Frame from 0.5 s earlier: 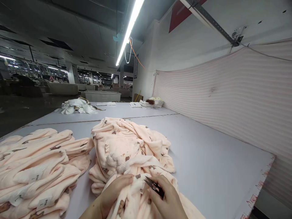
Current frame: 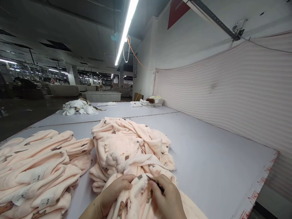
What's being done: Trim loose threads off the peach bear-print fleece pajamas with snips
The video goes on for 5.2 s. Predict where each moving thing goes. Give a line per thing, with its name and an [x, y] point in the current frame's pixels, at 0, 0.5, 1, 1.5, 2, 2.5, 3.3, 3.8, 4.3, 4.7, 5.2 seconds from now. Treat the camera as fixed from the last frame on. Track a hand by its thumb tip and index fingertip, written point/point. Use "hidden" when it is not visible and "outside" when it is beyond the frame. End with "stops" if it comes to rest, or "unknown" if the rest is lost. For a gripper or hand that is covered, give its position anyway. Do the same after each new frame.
black thread snips: [157, 184] [181, 187] [181, 189] [242, 185] [178, 178] [170, 186] [164, 189] [164, 189] [179, 180] [181, 187] [179, 182]
peach bear-print fleece pajamas: [137, 189] [149, 188] [155, 190] [146, 190] [155, 190] [150, 190] [147, 189] [148, 191] [149, 191] [156, 195] [156, 193]
left hand: [133, 189]/[142, 185] [144, 186]/[143, 187] [151, 194]/[151, 183] [124, 163]/[124, 165] [144, 180]/[144, 186] [153, 187]/[150, 194] [149, 180]/[151, 187] [151, 180]/[153, 187] [137, 161]/[141, 159] [151, 167]/[149, 174] [157, 182]/[161, 179]
right hand: [152, 185]/[148, 183] [168, 182]/[169, 199] [172, 185]/[169, 178] [228, 177]/[224, 183] [173, 179]/[171, 180] [172, 190]/[168, 188] [162, 190]/[157, 185] [162, 188]/[157, 184] [175, 179]/[171, 180] [174, 186]/[174, 184] [175, 182]/[175, 183]

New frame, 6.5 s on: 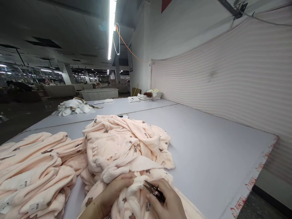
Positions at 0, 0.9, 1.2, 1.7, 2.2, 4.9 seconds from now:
black thread snips: [155, 191] [179, 184] [178, 177] [171, 186] [170, 186] [165, 191]
peach bear-print fleece pajamas: [133, 193] [146, 194] [154, 196] [147, 190] [141, 189] [124, 188]
left hand: [135, 181]/[139, 182] [160, 190]/[161, 183] [156, 191]/[149, 181] [159, 190]/[160, 187] [157, 192]/[159, 188] [130, 214]/[141, 201]
right hand: [148, 191]/[147, 186] [177, 183]/[173, 187] [176, 180]/[174, 177] [165, 187]/[164, 187] [163, 190]/[159, 184] [167, 190]/[165, 191]

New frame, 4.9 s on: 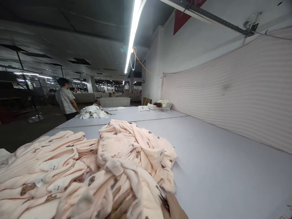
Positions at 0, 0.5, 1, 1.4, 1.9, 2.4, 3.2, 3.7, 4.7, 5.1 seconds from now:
black thread snips: [164, 202] [162, 201] outside [176, 218] outside [179, 217] [185, 214] outside outside [181, 213]
peach bear-print fleece pajamas: [125, 189] [141, 183] [147, 204] [145, 196] [151, 196] [150, 193] [153, 197] [154, 196] [152, 194] [152, 194]
left hand: [128, 214]/[139, 202] [141, 169]/[147, 160] [147, 179]/[145, 173] outside outside [156, 209]/[162, 211] outside/[170, 218] [167, 200]/[168, 191] outside/[154, 209] outside/[164, 216]
right hand: [166, 201]/[165, 203] [158, 197]/[156, 203] outside outside/[167, 215] outside outside/[170, 210] [178, 215]/[172, 214] outside outside/[171, 213] [178, 214]/[171, 207]

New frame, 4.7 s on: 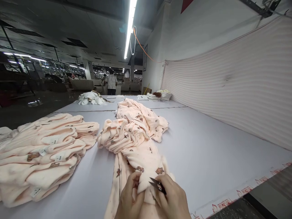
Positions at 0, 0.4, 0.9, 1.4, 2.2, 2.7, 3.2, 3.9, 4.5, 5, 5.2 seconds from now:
black thread snips: [158, 186] [163, 179] [158, 180] [161, 178] [167, 200] [160, 207] [165, 193] [171, 192] [172, 178] [165, 184] [169, 181]
peach bear-print fleece pajamas: [141, 165] [141, 165] [141, 164] [141, 164] [143, 179] [144, 178] [145, 175] [147, 173] [149, 171] [149, 167] [149, 166]
left hand: [142, 187]/[141, 175] [153, 190]/[149, 180] [144, 174]/[151, 170] [143, 172]/[151, 169] [152, 211]/[147, 207] [141, 211]/[145, 212] [148, 187]/[157, 193] [144, 198]/[141, 208] [161, 179]/[159, 185] [156, 169]/[155, 174] [157, 169]/[156, 173]
right hand: [160, 186]/[155, 179] [161, 180]/[156, 175] [157, 179]/[152, 174] [158, 176]/[154, 176] [160, 200]/[158, 204] [162, 208]/[156, 201] [162, 193]/[161, 191] [166, 192]/[164, 186] [166, 176]/[170, 186] [166, 183]/[161, 178] [166, 181]/[162, 178]

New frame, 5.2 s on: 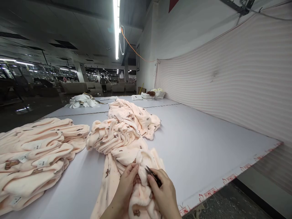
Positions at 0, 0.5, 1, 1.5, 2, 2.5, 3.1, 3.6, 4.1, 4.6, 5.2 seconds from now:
black thread snips: [153, 176] [161, 175] [162, 175] [155, 176] [154, 183] [150, 165] [147, 181] outside [146, 213] outside [147, 205]
peach bear-print fleece pajamas: [134, 163] [135, 165] [136, 166] [133, 165] [133, 163] [131, 163] [130, 166] [129, 176] [125, 189] [124, 188] [125, 185]
left hand: [140, 164]/[140, 169] [144, 159]/[144, 164] [132, 173]/[131, 177] [145, 189]/[141, 186] [128, 184]/[130, 180] [128, 177]/[137, 171] [128, 178]/[138, 174] [131, 173]/[147, 177] outside outside outside
right hand: [151, 176]/[147, 173] [158, 177]/[155, 174] [160, 176]/[158, 173] [148, 176]/[145, 175] [155, 185]/[150, 178] [151, 165]/[152, 168] [144, 179]/[142, 176] outside/[132, 216] [142, 216]/[141, 214] outside [150, 207]/[144, 200]

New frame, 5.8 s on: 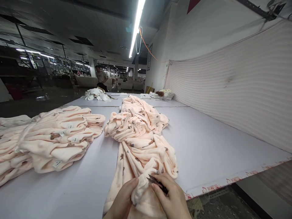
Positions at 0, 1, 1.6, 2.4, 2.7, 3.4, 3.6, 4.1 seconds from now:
black thread snips: [158, 184] [158, 182] [156, 194] [159, 188] [158, 191] [149, 212] [138, 204] [155, 180]
left hand: [141, 177]/[149, 178] [137, 184]/[140, 183] [129, 192]/[133, 195] [136, 190]/[138, 197] [138, 188]/[139, 196] [145, 171]/[144, 169] [131, 168]/[133, 167] [135, 186]/[135, 183]
right hand: [155, 182]/[152, 177] [160, 186]/[156, 186] [153, 197]/[149, 189] [157, 187]/[153, 185] [157, 191]/[152, 186] outside/[143, 202] [145, 211]/[137, 205] [158, 183]/[152, 180]

